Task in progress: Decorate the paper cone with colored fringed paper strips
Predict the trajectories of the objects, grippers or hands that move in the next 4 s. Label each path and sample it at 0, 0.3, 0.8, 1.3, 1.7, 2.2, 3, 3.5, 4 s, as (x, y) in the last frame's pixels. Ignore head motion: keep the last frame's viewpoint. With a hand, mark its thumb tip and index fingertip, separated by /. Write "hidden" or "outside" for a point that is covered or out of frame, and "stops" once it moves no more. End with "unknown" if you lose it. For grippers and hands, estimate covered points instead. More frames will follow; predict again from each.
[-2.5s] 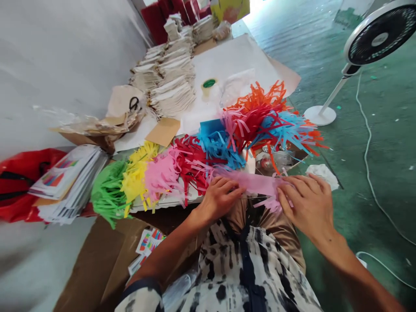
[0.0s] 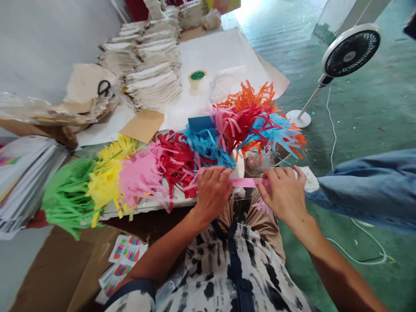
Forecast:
left hand: (230, 181)/(233, 175) (239, 190)/(247, 186) (243, 192)/(246, 191) (243, 185)/(241, 185) (232, 179)/(229, 182) (232, 178)/(231, 176) (246, 183)/(244, 184) (240, 179)/(238, 180) (233, 177)/(228, 178)
right hand: (261, 180)/(265, 178) (265, 196)/(252, 186) (259, 185)/(259, 186) (257, 180)/(257, 182) (261, 177)/(263, 180) (259, 177)/(259, 177) (260, 183)/(259, 182) (257, 178)/(258, 180) (262, 177)/(265, 179)

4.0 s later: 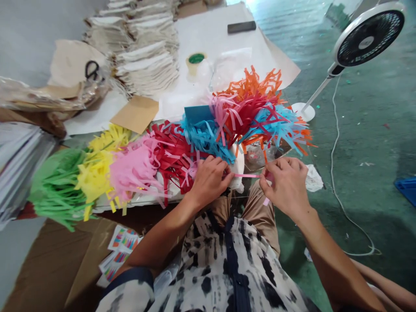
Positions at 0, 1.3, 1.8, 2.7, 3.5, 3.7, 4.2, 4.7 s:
pink fringed tissue paper strip: (247, 176) (242, 176) (226, 208) (212, 203) (184, 203) (177, 198) (180, 195) (183, 190)
left hand: (232, 174)/(227, 175) (239, 178)/(239, 178) (238, 189)/(236, 190) (213, 192)/(212, 182) (179, 182)/(183, 185) (171, 173)/(178, 174) (174, 169)/(179, 168) (185, 182)/(187, 181)
right hand: (263, 175)/(266, 177) (249, 174)/(243, 177) (242, 174)/(241, 174) (211, 180)/(216, 187) (173, 102)/(179, 97) (182, 100)/(184, 99) (187, 90)/(185, 93) (197, 179)/(197, 181)

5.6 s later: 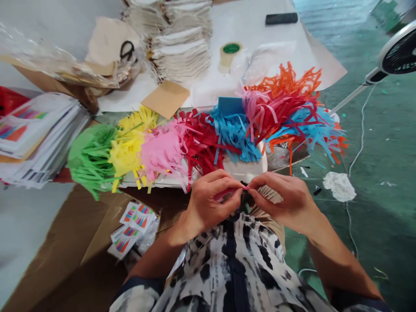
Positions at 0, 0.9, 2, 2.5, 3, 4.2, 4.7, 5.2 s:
pink fringed tissue paper strip: (245, 188) (250, 188) (322, 32) (256, 104) stops
yellow fringed tissue paper strip: hidden hidden hidden hidden hidden (68, 114) (213, 148) (242, 210)
left hand: (242, 189)/(248, 189) (253, 191)/(251, 193) (253, 181)/(252, 184) (177, 169)/(182, 168) (108, 180)/(110, 175) (118, 178)/(114, 159) (184, 230)/(160, 176) (231, 208)/(223, 202)
right hand: (252, 191)/(252, 193) (255, 194)/(254, 192) (320, 71)/(312, 55) (238, 139)/(240, 129) unknown

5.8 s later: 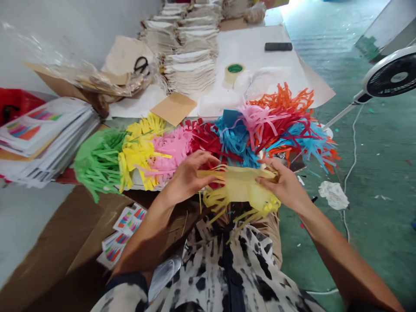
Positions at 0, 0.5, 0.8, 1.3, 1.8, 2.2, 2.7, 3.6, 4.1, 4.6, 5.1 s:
yellow fringed tissue paper strip: (242, 185) (250, 185) (243, 184) (244, 182) (243, 182) (250, 183) (248, 182) (250, 180) (246, 182) (245, 181) (257, 183)
left hand: (222, 177)/(222, 167) (241, 200)/(251, 184) (231, 196)/(240, 189) (230, 177)/(226, 181) (230, 176)/(226, 176) (253, 208)/(255, 188) (237, 202)/(243, 191) (246, 189)/(244, 186) (233, 180)/(229, 184) (233, 179)/(228, 182) (240, 188)/(247, 185)
right hand: (256, 178)/(257, 163) (262, 185)/(261, 164) (259, 200)/(248, 191) (257, 181)/(264, 186) (256, 178)/(264, 183) (270, 176)/(274, 173) (259, 199)/(255, 188) (261, 190)/(257, 186) (261, 182)/(264, 185) (259, 178)/(268, 183) (277, 194)/(268, 191)

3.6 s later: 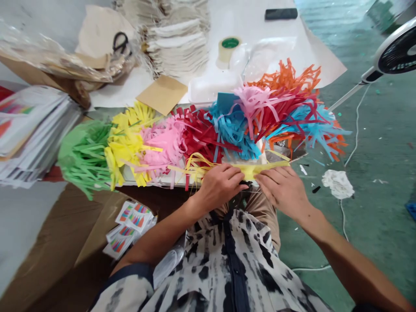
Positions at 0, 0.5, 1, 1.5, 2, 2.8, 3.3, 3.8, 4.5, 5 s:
yellow fringed tissue paper strip: (248, 172) (244, 174) (244, 173) (256, 175) (233, 173) (246, 172) (244, 171) (243, 171) (247, 171) (247, 171)
left hand: (244, 182)/(243, 179) (231, 173)/(226, 177) (230, 171)/(225, 175) (238, 181)/(246, 177) (208, 177)/(218, 177) (237, 173)/(234, 174) (230, 168)/(226, 170) (220, 172)/(228, 173) (241, 173)/(238, 174) (242, 173)/(237, 172)
right hand: (260, 182)/(256, 178) (261, 174)/(264, 176) (259, 169)/(267, 174) (277, 186)/(268, 183) (257, 183)/(253, 177) (259, 174)/(258, 174) (259, 170)/(262, 171) (270, 180)/(261, 174) (256, 171)/(259, 172) (253, 173)/(256, 171)

